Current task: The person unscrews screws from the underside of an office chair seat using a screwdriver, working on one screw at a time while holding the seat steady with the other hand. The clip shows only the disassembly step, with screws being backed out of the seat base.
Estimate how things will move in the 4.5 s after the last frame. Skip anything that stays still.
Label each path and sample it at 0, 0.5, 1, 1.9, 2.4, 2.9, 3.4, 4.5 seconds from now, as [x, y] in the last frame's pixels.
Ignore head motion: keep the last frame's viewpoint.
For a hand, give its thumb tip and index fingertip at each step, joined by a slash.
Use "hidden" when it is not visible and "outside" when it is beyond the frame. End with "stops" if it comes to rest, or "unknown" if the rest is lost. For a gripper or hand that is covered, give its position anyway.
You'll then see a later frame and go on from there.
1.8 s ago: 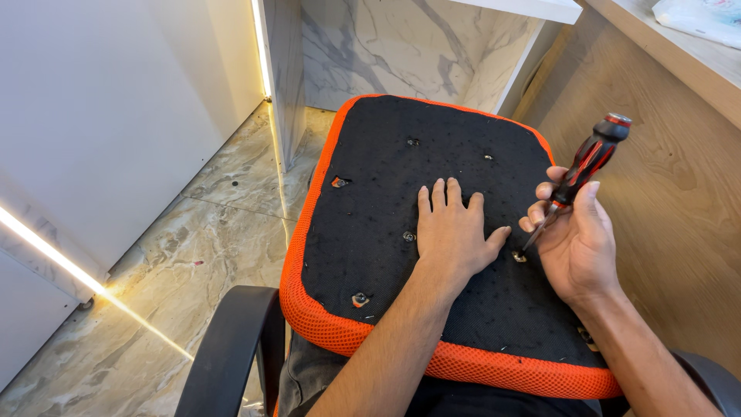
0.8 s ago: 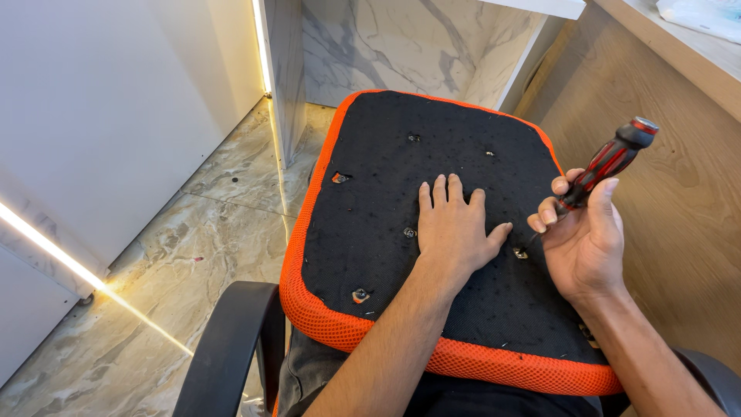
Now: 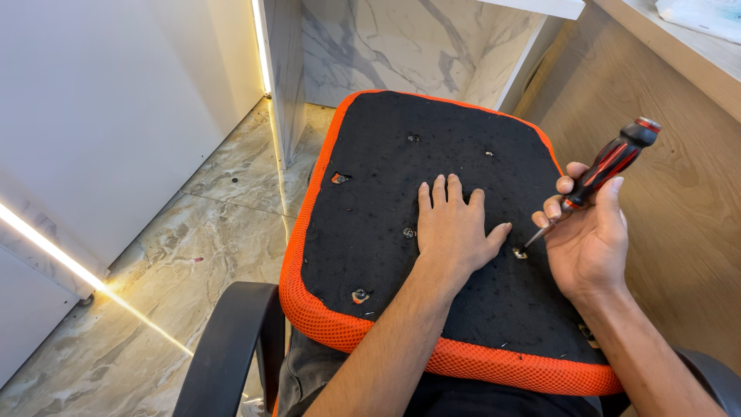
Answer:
red and black screwdriver: [591, 182] [589, 179] [587, 178] [602, 221] [607, 203] [585, 181] [577, 177] [573, 176]
right hand: [621, 178]/[574, 170] [610, 176]/[570, 169] [607, 172]/[573, 165] [622, 180]/[561, 179] [636, 180]/[567, 159] [613, 182]/[555, 175] [583, 178]/[556, 174] [566, 185]/[546, 171]

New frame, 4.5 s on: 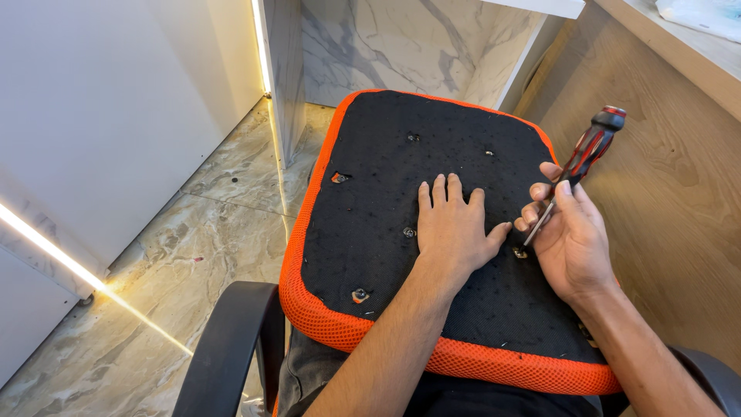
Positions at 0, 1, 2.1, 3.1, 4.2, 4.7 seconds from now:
right hand: [567, 184]/[546, 170] [575, 184]/[539, 175] [598, 182]/[558, 175] [590, 183]/[554, 170] [583, 178]/[561, 177] [576, 181]/[557, 175]

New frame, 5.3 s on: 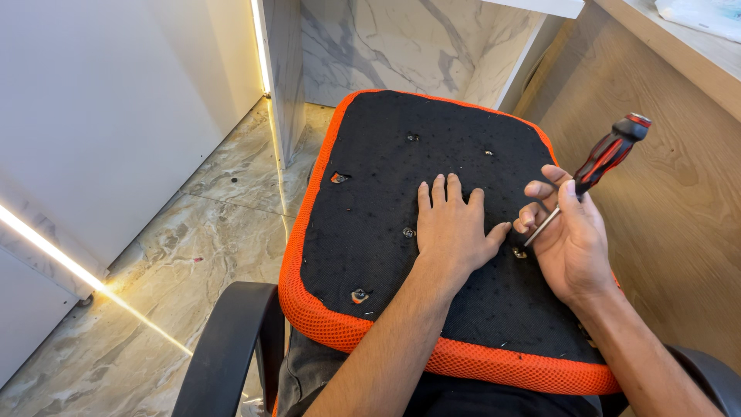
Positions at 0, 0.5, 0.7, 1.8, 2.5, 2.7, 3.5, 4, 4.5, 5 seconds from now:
red and black screwdriver: [585, 180] [581, 180] [574, 175] [591, 181] [569, 191] [578, 202] [584, 226] [579, 219] [590, 215] [594, 225]
left hand: [505, 229]/[474, 193] [505, 229]/[474, 193] [507, 229]/[474, 191] [506, 230]/[475, 192] [505, 229]/[474, 193] [508, 230]/[476, 194] [534, 273]/[527, 267] [522, 257]/[522, 255] [547, 285]/[537, 278] [542, 289]/[513, 290]
right hand: [575, 184]/[547, 173] [592, 183]/[555, 177] [594, 180]/[555, 177] [574, 185]/[555, 177] [598, 179]/[557, 182] [596, 183]/[567, 196] [610, 209]/[586, 209] [599, 207]/[568, 199] [600, 197]/[577, 198] [605, 214]/[583, 209]

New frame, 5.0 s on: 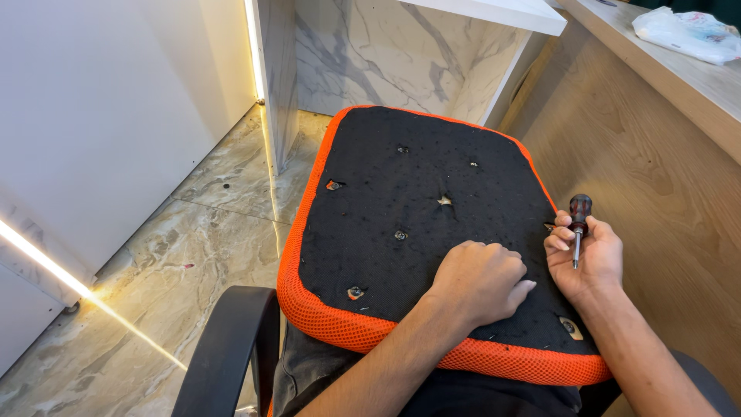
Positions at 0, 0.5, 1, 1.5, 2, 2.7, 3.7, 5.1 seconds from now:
red and black screwdriver: [579, 227] [573, 230] [566, 227] [565, 228] [566, 229] [574, 227] [572, 226] [559, 218]
left hand: [529, 288]/[502, 289] [508, 264]/[503, 260] [511, 266]/[496, 233] [509, 260]/[491, 245] [508, 271]/[494, 259] [502, 256]/[496, 237] [485, 209]/[483, 207] [394, 221]/[337, 175]
right hand: [589, 217]/[568, 211] [591, 216]/[557, 211] [589, 212]/[550, 210] [587, 210]/[549, 208] [587, 212]/[549, 209] [590, 208]/[558, 205] [587, 206]/[557, 206] [563, 196]/[542, 193]

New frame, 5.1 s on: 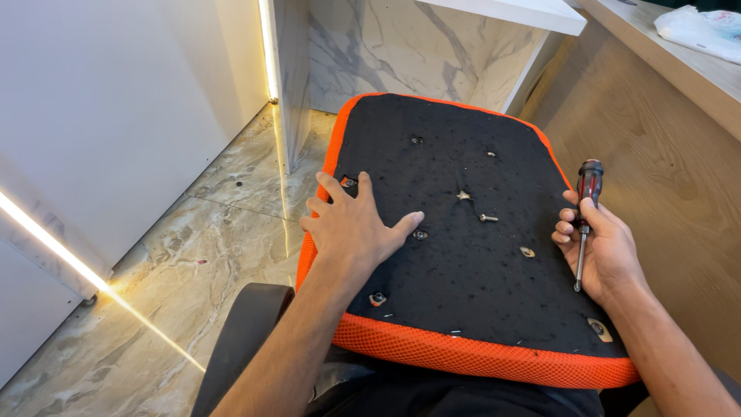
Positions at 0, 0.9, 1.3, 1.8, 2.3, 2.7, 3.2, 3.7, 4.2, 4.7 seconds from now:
red and black screwdriver: [585, 220] [526, 167] [481, 151] [482, 163] stops
left hand: [416, 220]/[357, 173] [433, 238]/[423, 223] [428, 238]/[430, 231] [432, 237]/[428, 221] stops
right hand: [590, 197]/[567, 194] [533, 164]/[523, 153] [476, 155]/[474, 139] [482, 165]/[475, 148] [477, 165]/[474, 150] [488, 169]/[453, 149] [491, 158]/[462, 143] [504, 150]/[467, 147] [508, 142]/[467, 152] [516, 147]/[473, 156]

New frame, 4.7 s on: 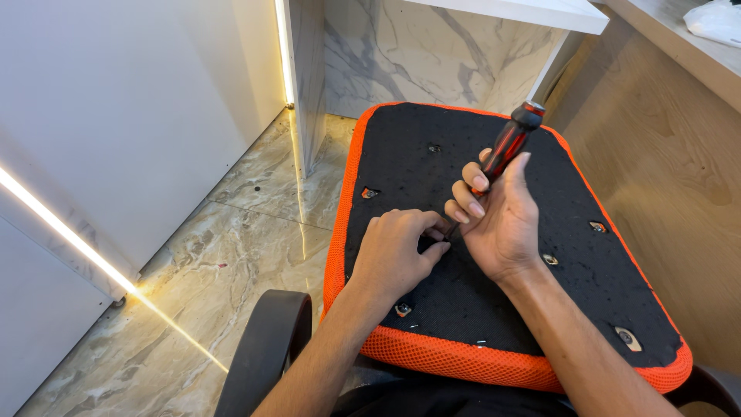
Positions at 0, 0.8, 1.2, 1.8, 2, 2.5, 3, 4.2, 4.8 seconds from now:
right hand: [532, 155]/[488, 165] [527, 159]/[481, 162] [530, 160]/[487, 168] [531, 154]/[484, 168] [524, 163]/[496, 168] [519, 146]/[470, 162] [537, 153]/[489, 166] [537, 152]/[488, 172] [532, 159]/[492, 166]

